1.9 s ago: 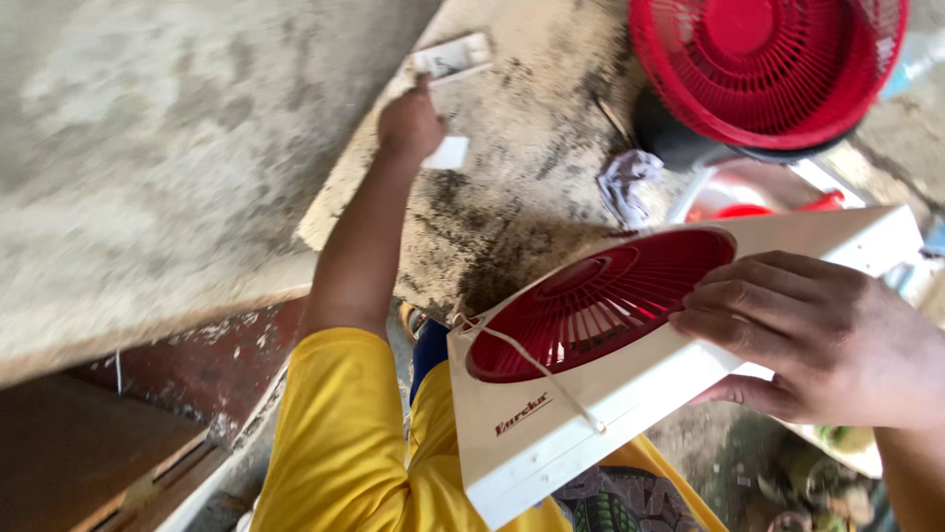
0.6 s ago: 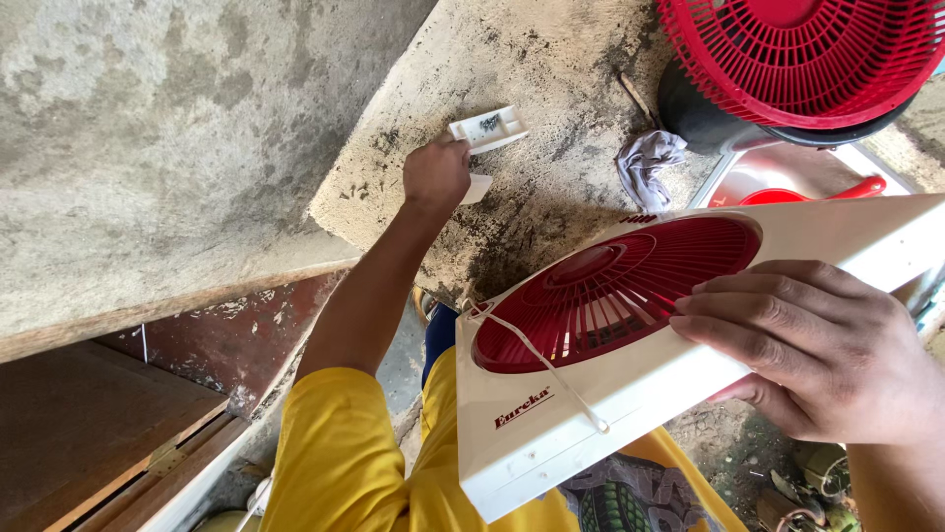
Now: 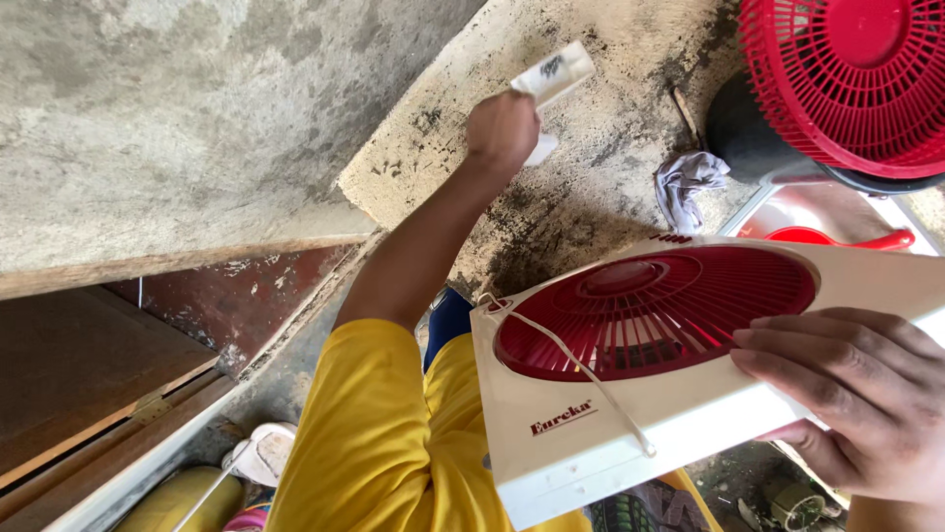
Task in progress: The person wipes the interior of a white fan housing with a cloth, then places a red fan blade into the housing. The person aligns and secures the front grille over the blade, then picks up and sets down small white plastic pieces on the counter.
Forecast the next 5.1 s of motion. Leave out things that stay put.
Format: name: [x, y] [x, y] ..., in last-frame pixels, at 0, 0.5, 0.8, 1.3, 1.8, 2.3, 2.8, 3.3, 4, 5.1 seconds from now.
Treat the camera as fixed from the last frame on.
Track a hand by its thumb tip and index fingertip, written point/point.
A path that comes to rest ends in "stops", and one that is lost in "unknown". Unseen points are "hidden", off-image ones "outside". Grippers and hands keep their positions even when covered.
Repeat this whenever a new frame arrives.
white box fan housing with red blade: [679, 347] [674, 349] [677, 370] [669, 358] [666, 358] [663, 356] [659, 366] [668, 355] [668, 351] [698, 392]
small white plastic fan foot: [552, 75] [502, 22] [522, 35] stops
left hand: [522, 115]/[511, 108] [485, 61]/[483, 68] [501, 107]/[496, 78] [435, 206]/[436, 201] [462, 206]/[457, 203] [463, 206]/[462, 196] [466, 206]/[466, 196] [390, 194]/[379, 180] [397, 175]/[394, 167] [384, 173]/[388, 172]
right hand: [748, 412]/[745, 348] [752, 426]/[751, 356] [782, 450]/[767, 385] [762, 456]/[756, 388] [754, 450]/[749, 385] [755, 447]/[747, 384] [758, 459]/[746, 396] [768, 454]/[765, 389] [755, 441]/[754, 380] [737, 446]/[820, 348]

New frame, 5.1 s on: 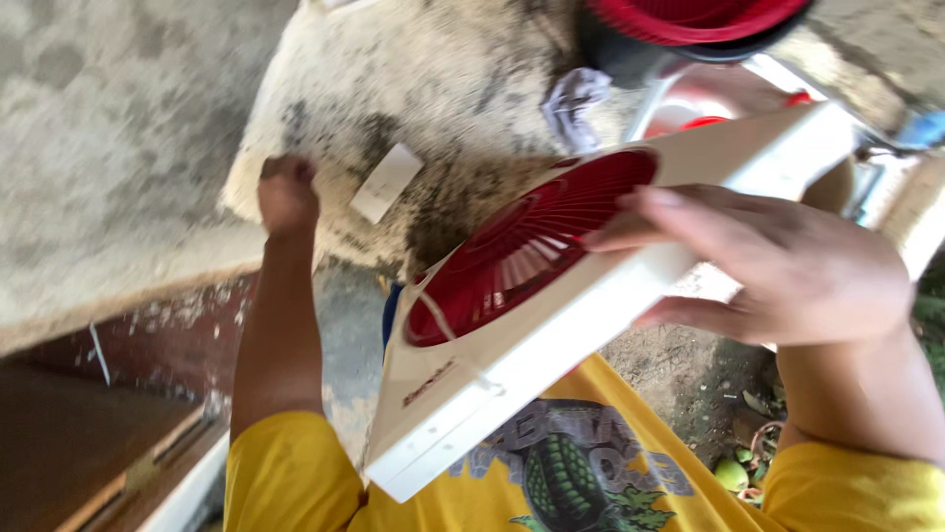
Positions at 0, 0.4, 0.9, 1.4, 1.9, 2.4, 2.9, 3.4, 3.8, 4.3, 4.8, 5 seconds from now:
white box fan housing with red blade: [576, 288] [534, 267] [588, 256] [588, 249] [591, 250] [590, 258] [581, 278] [580, 275] [577, 270] [579, 263] [579, 264] [592, 270]
small white plastic fan foot: [343, 3] [343, 3] [343, 3] [343, 3] [343, 3] [343, 3] outside outside outside outside [296, 61] [292, 165]
small white plastic fan foot: [387, 183] [387, 183] [387, 183] [390, 165] [393, 136] [406, 135] [391, 172] stops
left hand: [304, 170]/[308, 168] [291, 185]/[297, 177] [319, 167]/[310, 159] [407, 192]/[390, 159] [360, 158]/[389, 151] [406, 150]/[381, 122] [336, 40]/[337, 30] [347, 10]/[350, 2] [328, 4]/outside outside [256, 82]/[307, 90] [295, 153]/[332, 160]
right hand: [648, 328]/[648, 202] [596, 272]/[589, 181] [667, 257]/[670, 203] [671, 254]/[671, 196] [669, 256]/[677, 199] [667, 248]/[678, 205] [649, 235]/[648, 215] [661, 236]/[654, 216] [652, 219]/[651, 210] [655, 229]/[650, 205] [643, 240]/[649, 209] [655, 252]/[666, 213]

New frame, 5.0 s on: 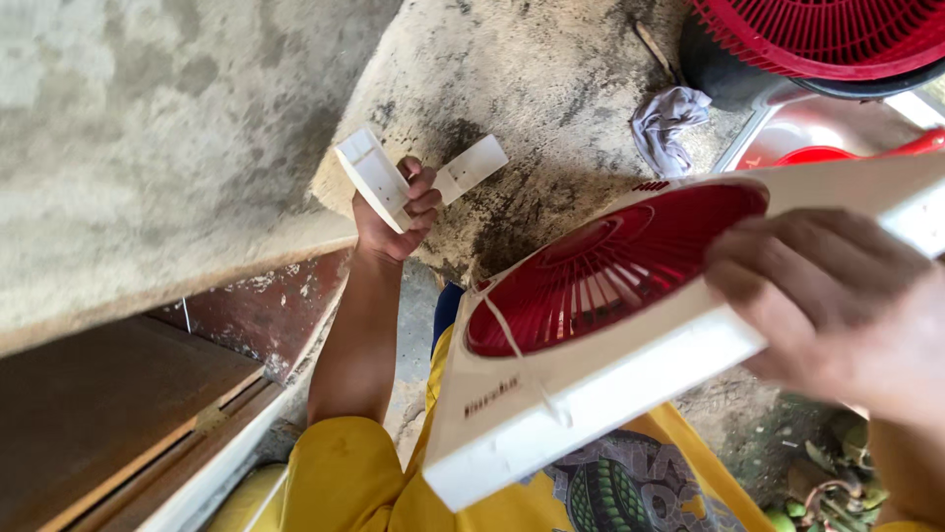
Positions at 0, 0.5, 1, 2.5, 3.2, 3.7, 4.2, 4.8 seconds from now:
white box fan housing with red blade: [642, 303] [571, 309] [395, 203] [200, 200] [262, 210] stops
small white plastic fan foot: [375, 179] [380, 316] [344, 417] [356, 348] [489, 297] [589, 277] [590, 237] [614, 250]
round red fan grille: [827, 27] [827, 27] [827, 27] [827, 27] [794, 7] outside outside outside
grey-lilac cloth: [667, 127] [667, 127] [667, 127] [667, 127] [667, 127] [667, 127] [667, 127] [640, 176]
left hand: [377, 162]/[408, 171] [352, 312]/[391, 296] [328, 396]/[358, 373] [350, 324]/[384, 319] [481, 252]/[494, 257] [554, 246]/[576, 260] [557, 226]/[558, 217] [581, 258]/[616, 226]
right hand: [706, 294]/[720, 257] [673, 259]/[668, 239] [510, 121]/[520, 101] [172, 103]/[48, 56] outside outside unknown

